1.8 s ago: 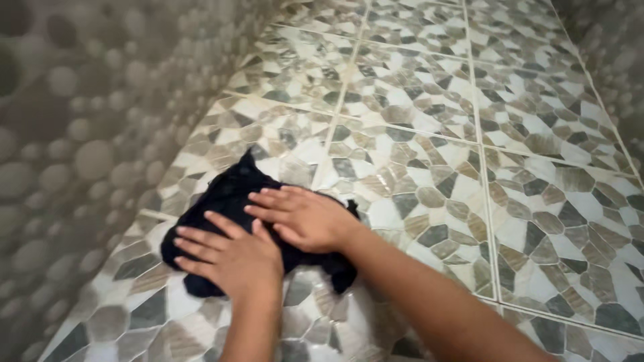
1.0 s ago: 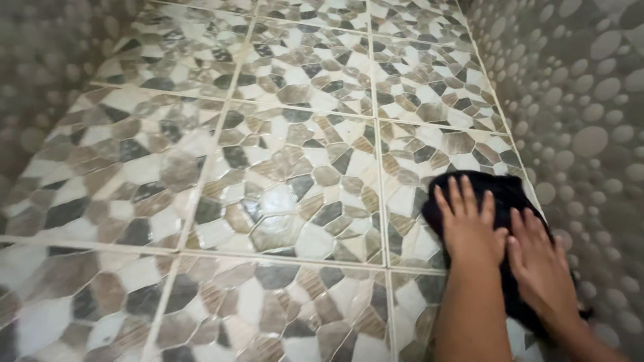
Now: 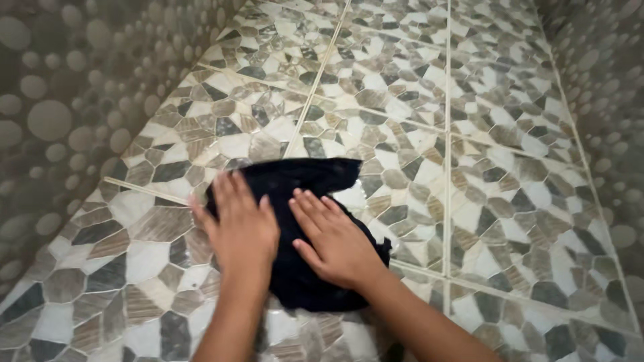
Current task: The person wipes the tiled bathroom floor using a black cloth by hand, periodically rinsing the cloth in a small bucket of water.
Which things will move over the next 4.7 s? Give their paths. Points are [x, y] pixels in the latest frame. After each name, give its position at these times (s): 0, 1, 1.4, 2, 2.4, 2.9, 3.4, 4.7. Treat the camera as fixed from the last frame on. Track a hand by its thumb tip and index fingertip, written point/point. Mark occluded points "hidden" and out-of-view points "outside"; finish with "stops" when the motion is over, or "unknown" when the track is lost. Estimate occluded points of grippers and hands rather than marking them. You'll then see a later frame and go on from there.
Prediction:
black cloth: [290, 229] [582, 354] [596, 335] [577, 234] [571, 246] [561, 290] [554, 252] [426, 174]
left hand: [264, 203]/[233, 176] outside/[574, 330] [591, 314]/[571, 267] [588, 199]/[581, 172] [568, 222]/[564, 194] [547, 280]/[530, 240] [555, 229]/[545, 194] [405, 144]/[398, 118]
right hand: [296, 243]/[295, 201] outside/[609, 355] [601, 336]/[627, 306] [588, 220]/[601, 197] [573, 233]/[584, 208] [565, 288]/[584, 263] [568, 237]/[605, 231] [425, 158]/[423, 141]

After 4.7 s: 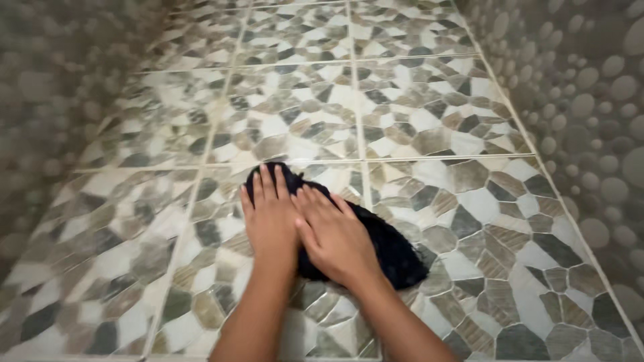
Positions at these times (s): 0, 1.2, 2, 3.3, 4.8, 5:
black cloth: [324, 229] [295, 295] [62, 330] [451, 328] [156, 332] outside
left hand: [296, 194]/[278, 165] [295, 214]/[307, 185] [44, 281]/[6, 262] [443, 326]/[397, 268] [159, 328]/[124, 287] [273, 361]/[232, 313]
right hand: [303, 220]/[303, 193] [234, 309]/[253, 264] outside outside/[490, 310] outside/[139, 333] outside/[281, 350]

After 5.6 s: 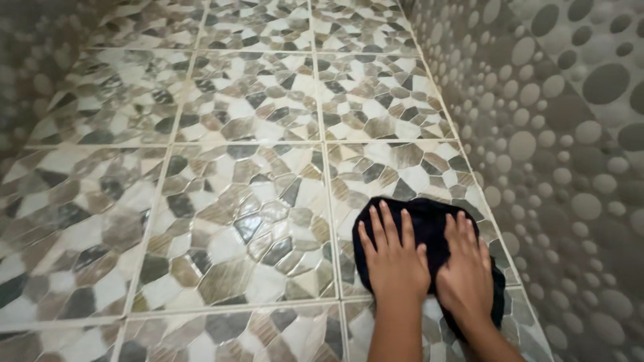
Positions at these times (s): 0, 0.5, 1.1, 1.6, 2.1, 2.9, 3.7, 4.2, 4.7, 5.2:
black cloth: [429, 251] [424, 209] [427, 162] [427, 175] [444, 195] [394, 180] [394, 195] [395, 173] [439, 182] [394, 188]
left hand: [425, 246]/[402, 208] [417, 205]/[401, 173] [423, 160]/[415, 137] [426, 148]/[418, 125] [456, 190]/[456, 163] [390, 180]/[378, 154] [406, 204]/[391, 173] [385, 160]/[374, 137] [452, 178]/[454, 153] [398, 185]/[381, 158]
right hand: [438, 249]/[452, 213] [424, 204]/[431, 170] [430, 159]/[424, 131] [437, 192]/[442, 158] [487, 199]/[477, 185] [415, 188]/[403, 185] [405, 172]/[412, 199] [415, 176]/[405, 168] [473, 177]/[466, 172] [420, 185]/[409, 188]

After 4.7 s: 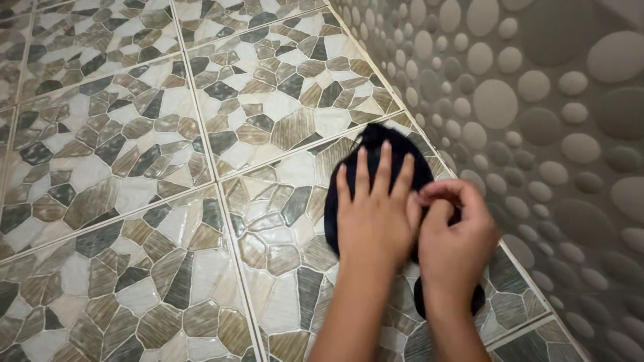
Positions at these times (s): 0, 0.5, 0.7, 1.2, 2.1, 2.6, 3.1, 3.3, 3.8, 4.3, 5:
black cloth: [394, 211] [326, 251] [361, 246] [310, 214] [265, 232] [301, 248] [241, 255] [237, 289] [268, 223] [256, 337] [213, 301]
left hand: [413, 196]/[406, 155] [331, 244]/[292, 208] [381, 229]/[349, 188] [295, 186]/[273, 156] [244, 204]/[226, 171] [313, 266]/[291, 221] [231, 238]/[202, 205] [240, 302]/[203, 280] [267, 200]/[247, 170] [290, 333]/[229, 337] [213, 287]/[175, 260]
right hand: [443, 197]/[431, 189] [366, 230]/[350, 240] [412, 212]/[394, 222] [336, 231]/[309, 205] [299, 268]/[271, 247] [330, 231]/[320, 217] [254, 299]/[240, 257] [286, 315]/[276, 309] [288, 250]/[274, 209] [310, 304]/[311, 318] [246, 336]/[224, 318]

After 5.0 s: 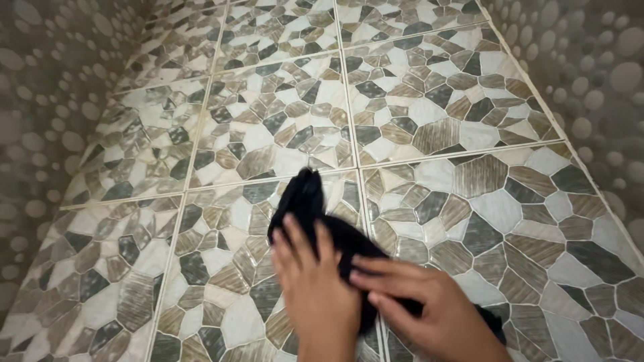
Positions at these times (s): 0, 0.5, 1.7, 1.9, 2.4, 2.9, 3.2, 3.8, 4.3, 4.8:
black cloth: [347, 263] [320, 290] [268, 323] [291, 285] [231, 306] [247, 288] [215, 331] [234, 285] [186, 354] [186, 330]
left hand: [343, 253]/[318, 223] [331, 295]/[313, 248] [277, 321]/[237, 293] [306, 277]/[280, 234] [244, 312]/[189, 280] [250, 263]/[225, 232] [207, 322]/[178, 302] [236, 251]/[219, 222] outside/[158, 331] [197, 311]/[163, 278]
right hand: [377, 300]/[359, 279] [335, 274]/[338, 272] [292, 311]/[283, 325] [296, 278]/[291, 268] [249, 330]/[234, 308] [244, 306]/[239, 275] [224, 360]/[213, 338] [223, 343]/[206, 291] outside outside/[192, 344]

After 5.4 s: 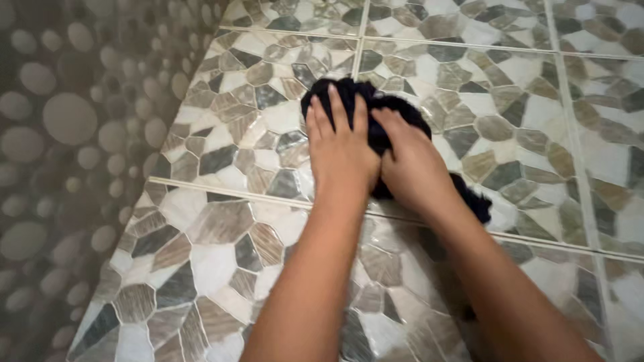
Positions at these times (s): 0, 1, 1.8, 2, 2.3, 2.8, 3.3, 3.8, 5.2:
black cloth: [380, 141] [301, 102] [169, 276] outside hidden outside outside hidden hidden
left hand: [368, 136]/[355, 94] [286, 91]/[269, 59] [167, 298]/[126, 261] outside unknown
right hand: [392, 151]/[376, 109] [304, 109]/[294, 77] [192, 321]/[158, 297] outside/[146, 360] unknown

